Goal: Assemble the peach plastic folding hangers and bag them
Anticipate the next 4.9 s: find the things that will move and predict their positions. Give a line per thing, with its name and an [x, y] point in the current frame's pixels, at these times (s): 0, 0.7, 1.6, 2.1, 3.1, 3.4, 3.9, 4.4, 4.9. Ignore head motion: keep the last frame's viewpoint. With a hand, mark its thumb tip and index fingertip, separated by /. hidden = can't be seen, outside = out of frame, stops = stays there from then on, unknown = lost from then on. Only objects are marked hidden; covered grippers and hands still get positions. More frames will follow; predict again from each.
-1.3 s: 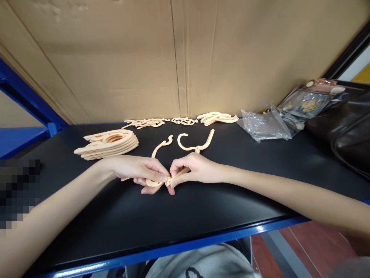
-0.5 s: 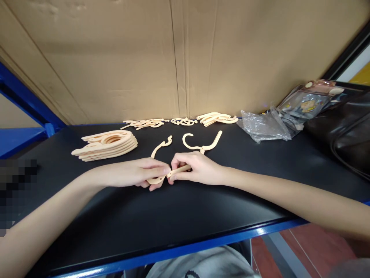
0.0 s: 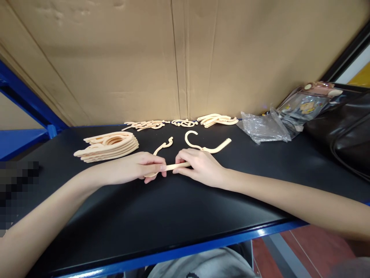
peach folding hanger with hook: [205, 151] [206, 153] [208, 153] [209, 153] [196, 162] [193, 170] [189, 172] [193, 166] [186, 177]
peach notched hanger end piece: [151, 174] [155, 166] [155, 166] [154, 165] [137, 181] [128, 186] [127, 186] [109, 187] [110, 185]
peach notched hanger end piece: [162, 146] [162, 146] [162, 146] [162, 146] [162, 146] [163, 148] [159, 139] [214, 139] [225, 131]
left hand: [166, 168]/[164, 181] [166, 163]/[159, 174] [168, 167]/[168, 163] [167, 166]/[166, 163] [163, 153]/[161, 153] [151, 152]/[154, 150] [155, 150]/[157, 151] [211, 147]/[212, 150] [214, 172]/[217, 168]
right hand: [175, 171]/[180, 167] [175, 167]/[186, 169] [176, 164]/[184, 166] [176, 165]/[184, 166] [173, 175]/[179, 172] [170, 183]/[171, 176] [177, 158]/[182, 162] [209, 130]/[218, 138] [226, 130]/[225, 135]

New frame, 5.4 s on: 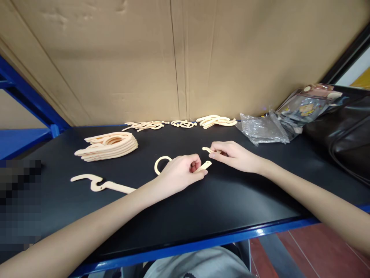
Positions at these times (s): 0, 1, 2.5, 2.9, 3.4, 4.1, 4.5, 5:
peach folding hanger with hook: [168, 185] [167, 185] [158, 182] [160, 182] [162, 174] stops
peach notched hanger end piece: [92, 181] [101, 174] [97, 159] [102, 157] [107, 164] stops
peach notched hanger end piece: [212, 151] [212, 159] [215, 167] [223, 170] [221, 168] [222, 169] [222, 171] [219, 172]
left hand: [206, 172]/[196, 173] [207, 173]/[205, 171] [205, 170]/[197, 173] [208, 169]/[200, 172] [210, 172]/[203, 176] stops
right hand: [210, 155]/[220, 160] [212, 161]/[207, 165] [212, 165]/[211, 166] [212, 166]/[212, 166] [213, 167]/[214, 171] [216, 168]/[217, 171] [216, 171]/[215, 173] [214, 173]/[215, 176]

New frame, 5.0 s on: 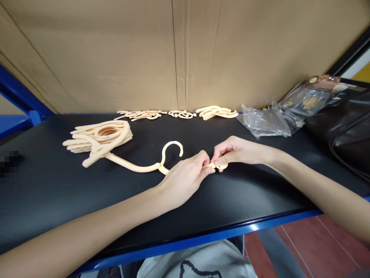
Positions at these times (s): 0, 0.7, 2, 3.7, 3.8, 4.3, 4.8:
peach folding hanger with hook: [160, 166] [161, 175] [207, 183] [206, 184] [206, 184] [194, 159] [189, 149]
peach notched hanger end piece: [96, 155] [98, 165] [143, 166] [142, 166] [142, 166] [146, 147] [167, 149]
peach notched hanger end piece: [223, 165] [227, 157] [237, 143] [234, 144] [234, 144] [234, 142] [232, 141]
stack of folded peach hangers: [102, 136] [102, 136] [99, 136] [109, 128] [109, 128] [104, 127] [104, 127]
left hand: [213, 166]/[204, 171] [211, 170]/[207, 169] [100, 136]/[94, 127] [120, 133]/[118, 111] [120, 133]/[119, 106] [164, 173]/[156, 148] [168, 164]/[169, 152]
right hand: [216, 166]/[216, 169] [220, 174]/[220, 168] [232, 149]/[229, 151] [230, 153]/[227, 150] [231, 156]/[226, 150] [225, 153]/[227, 150] [223, 151]/[222, 147]

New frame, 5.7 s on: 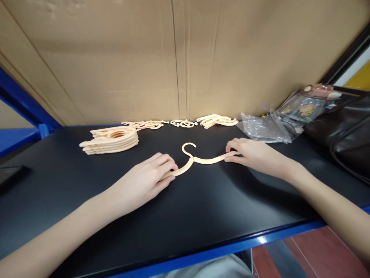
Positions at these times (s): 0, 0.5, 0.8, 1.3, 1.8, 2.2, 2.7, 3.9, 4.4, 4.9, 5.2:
peach folding hanger with hook: [193, 159] [191, 158] [189, 157] [190, 158] [201, 176] [199, 177] [194, 176] [138, 160] [123, 160] [117, 161] [100, 167]
peach notched hanger end piece: [236, 153] [235, 143] [219, 145] [222, 157] [215, 154] [200, 149] [185, 156] hidden hidden hidden hidden
left hand: [174, 175]/[176, 177] [175, 176]/[176, 178] [175, 176]/[174, 177] [175, 176]/[176, 178] [172, 175]/[180, 172] [173, 175]/[179, 177] [176, 179]/[182, 174] [142, 170]/[156, 156] [123, 159]/[138, 149] [115, 160]/[128, 156] [168, 169]/[175, 161]
right hand: [225, 157]/[229, 157] [231, 151]/[238, 148] [226, 157]/[229, 152] [224, 162]/[219, 159] [220, 157]/[219, 158] [215, 169]/[209, 165] [214, 185]/[201, 172] [215, 183]/[201, 168] [214, 182]/[202, 170] stops

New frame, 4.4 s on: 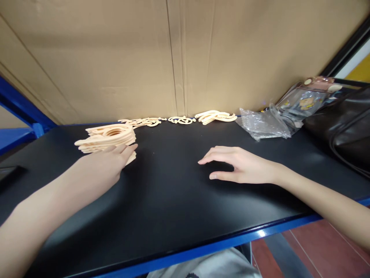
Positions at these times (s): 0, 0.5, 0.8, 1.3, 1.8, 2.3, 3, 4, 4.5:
peach folding hanger with hook: [120, 158] [113, 160] [96, 166] stops
left hand: [119, 158]/[135, 146] [111, 158]/[125, 155] [165, 166]/[173, 158] [169, 132]/[159, 124] [168, 130]/[166, 126] [169, 132]/[165, 127] [139, 116]/[140, 117] [135, 120]/[135, 120] [137, 113]/[140, 115]
right hand: [212, 178]/[200, 166] [212, 178]/[201, 167] [212, 179]/[200, 169] [212, 177]/[200, 168] [212, 176]/[201, 167] [208, 164]/[201, 158] [169, 115]/[168, 115] [163, 118]/[163, 116] [164, 120]/[164, 120]

